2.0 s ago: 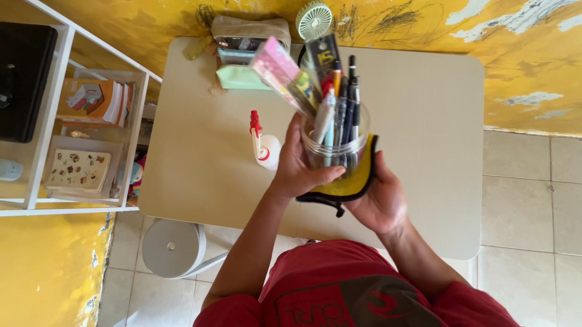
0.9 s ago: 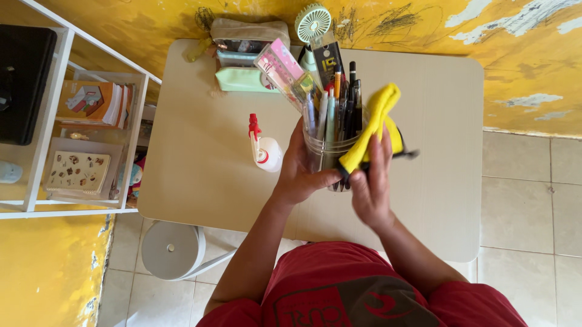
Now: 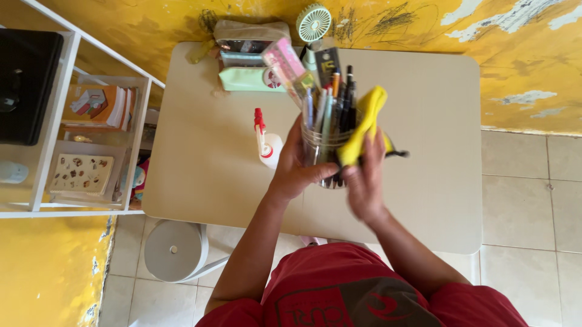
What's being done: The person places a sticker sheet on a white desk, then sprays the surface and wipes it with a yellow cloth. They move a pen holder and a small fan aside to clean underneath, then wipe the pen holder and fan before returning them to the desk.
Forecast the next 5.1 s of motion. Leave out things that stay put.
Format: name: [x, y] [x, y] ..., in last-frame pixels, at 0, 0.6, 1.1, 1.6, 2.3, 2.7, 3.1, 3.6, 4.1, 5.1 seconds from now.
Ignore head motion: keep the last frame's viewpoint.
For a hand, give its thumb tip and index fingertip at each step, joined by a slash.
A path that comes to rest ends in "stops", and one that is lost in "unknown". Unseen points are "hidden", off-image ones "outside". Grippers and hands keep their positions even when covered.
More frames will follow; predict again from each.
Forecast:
clear pen holder with pens and rulers: [329, 147] [330, 153] [333, 139] [330, 141] [335, 139] [318, 135] [328, 156] [336, 143] [329, 156] [319, 153]
yellow cloth with black trim: [366, 130] [366, 128] [369, 114] [371, 124] [373, 127] [352, 140] [373, 144] [366, 103] [371, 139] [360, 135]
left hand: [332, 168]/[317, 106] [331, 171]/[315, 107] [338, 162]/[311, 99] [330, 166]/[313, 98] [322, 152]/[307, 103] [330, 175]/[306, 105] [323, 182]/[319, 119] [315, 165]/[313, 119] [328, 197]/[317, 125] [317, 191]/[316, 119]
right hand: [351, 162]/[364, 127] [372, 145]/[364, 112] [370, 141]/[364, 110] [378, 130]/[368, 100] [380, 135]/[372, 101] [350, 156]/[364, 119] [377, 134]/[346, 121] [365, 157]/[380, 119] [386, 147]/[357, 117] [366, 153]/[360, 119]

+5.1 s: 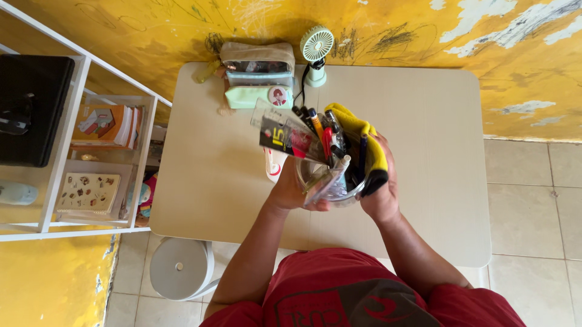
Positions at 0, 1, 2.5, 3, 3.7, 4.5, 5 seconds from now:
clear pen holder with pens and rulers: [331, 169] [329, 165] [338, 156] [338, 160] [340, 175] [343, 168] [333, 162]
yellow cloth with black trim: [371, 151] [360, 148] [367, 162] [369, 146] [381, 171] [376, 144] [370, 172]
left hand: [330, 207]/[326, 136] [319, 188]/[336, 128] [337, 176]/[320, 118] [337, 174]/[330, 122] [331, 193]/[337, 141] [340, 187]/[335, 138] [321, 163]/[327, 125]
right hand: [377, 169]/[370, 135] [361, 180]/[367, 146] [370, 147]/[341, 140] [363, 175]/[382, 137] [381, 184]/[386, 142] [378, 151]/[350, 142] [384, 160]/[368, 151]

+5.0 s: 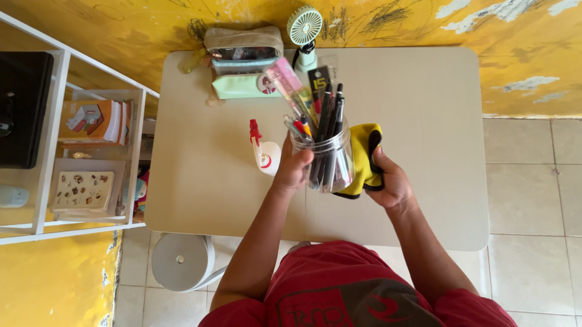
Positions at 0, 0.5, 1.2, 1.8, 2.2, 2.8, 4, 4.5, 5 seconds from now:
clear pen holder with pens and rulers: [324, 153] [331, 138] [353, 144] [360, 82] [354, 59] [356, 56] stops
yellow cloth with black trim: [364, 160] [357, 137] [375, 147] [380, 88] [369, 68] [370, 62] [369, 69] stops
left hand: [310, 155]/[317, 113] [317, 138]/[325, 116] [342, 150]/[339, 123] [351, 94]/[347, 72] [342, 71]/[338, 51] [349, 65]/[336, 40] [358, 62]/[336, 37] [360, 47]/[351, 46] [350, 49]/[336, 40]
right hand: [378, 147]/[362, 138] [367, 156]/[361, 134] [372, 152]/[370, 135] [376, 99]/[382, 80] [365, 78]/[375, 59] [374, 68]/[378, 59] [367, 56]/[373, 38] [367, 43]/[364, 33] [369, 44]/[380, 27]

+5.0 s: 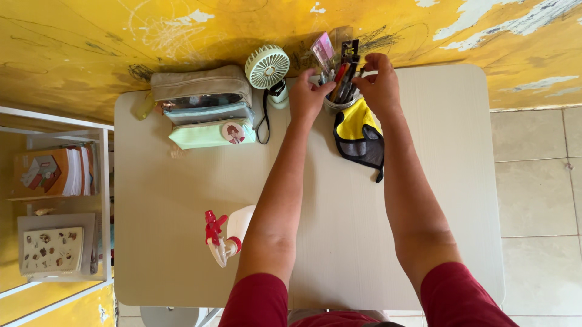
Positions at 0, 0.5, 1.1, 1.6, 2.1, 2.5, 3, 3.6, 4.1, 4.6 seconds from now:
yellow cloth with black trim: [359, 133] [359, 133] [359, 133] [359, 133] [359, 133] [359, 133] [359, 133] [327, 168] [306, 168] [309, 164]
small mint green fan: [270, 76] [270, 76] [270, 76] [270, 76] [270, 76] [270, 76] [270, 76] [270, 76] [277, 77] [264, 104]
left hand: [333, 85]/[316, 73] [334, 85]/[318, 77] [342, 85]/[334, 79] [337, 83]/[321, 68] [329, 78]/[314, 61] [324, 72]/[321, 62] [322, 67]/[319, 56] [303, 125]/[284, 115] [293, 93]/[273, 82] [289, 116]/[273, 108]
right hand: [356, 80]/[367, 59] [346, 92]/[363, 62] [344, 84]/[350, 64] [350, 79]/[358, 54] [341, 80]/[349, 62] [338, 71]/[347, 51] [345, 69]/[357, 55] [326, 181]/[328, 159] [306, 182]/[300, 166] [324, 170]/[321, 158]

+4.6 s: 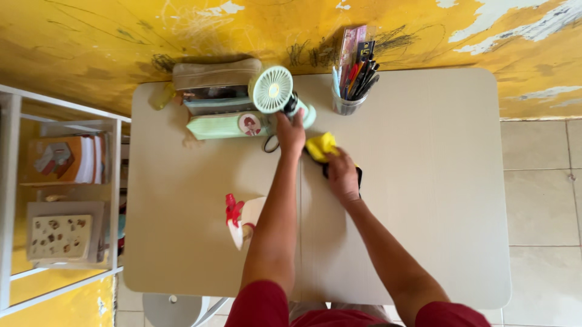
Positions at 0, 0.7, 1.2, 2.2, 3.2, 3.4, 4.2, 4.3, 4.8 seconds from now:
yellow cloth with black trim: [325, 151] [349, 258] [341, 304] [396, 282] outside [355, 301] [368, 318] outside [360, 307]
small mint green fan: [280, 97] [302, 235] [322, 280] [329, 296] [326, 279] [327, 301] outside outside outside
left hand: [303, 111]/[287, 103] [331, 259]/[319, 228] [335, 313]/[323, 264] [335, 322]/[316, 260] [333, 314]/[318, 268] [333, 320]/[318, 264] outside/[331, 285] outside/[333, 300] outside/[330, 308]
right hand: [334, 164]/[332, 153] [353, 254]/[348, 239] [335, 299]/[342, 264] [392, 274]/[397, 254] [351, 304]/[324, 295] [360, 292]/[340, 281] [386, 312]/[373, 310] [381, 314]/[353, 316] [375, 291]/[354, 289]

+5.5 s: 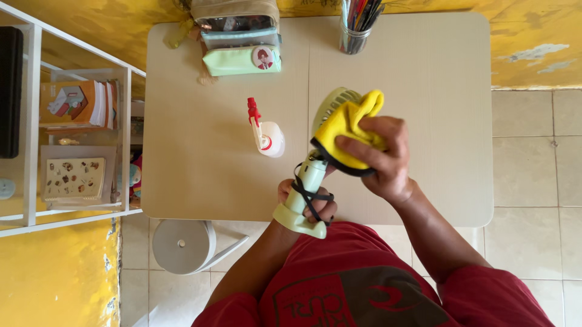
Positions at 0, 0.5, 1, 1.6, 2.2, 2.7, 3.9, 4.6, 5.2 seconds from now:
yellow cloth with black trim: [349, 134] [334, 164] [347, 143] [314, 170] [353, 133] [349, 147] [342, 161] [352, 149] [346, 145]
small mint green fan: [316, 160] [311, 153] [307, 154] [317, 133] [315, 168] [308, 130] [315, 125] [328, 110] [328, 112]
left hand: [290, 186]/[341, 161] [284, 175]/[329, 160] [281, 170]/[311, 154] [288, 166]/[317, 153] [290, 180]/[333, 161] [300, 164]/[315, 143] [314, 139]/[333, 136] [344, 166]/[326, 129] [345, 174]/[325, 126]
right hand: [367, 144]/[354, 135] [359, 167]/[340, 157] [362, 160]/[349, 145] [338, 180]/[317, 171] [362, 145]/[353, 137] [354, 153]/[347, 138] [348, 174]/[341, 168] [351, 159]/[359, 139] [339, 159]/[349, 139]

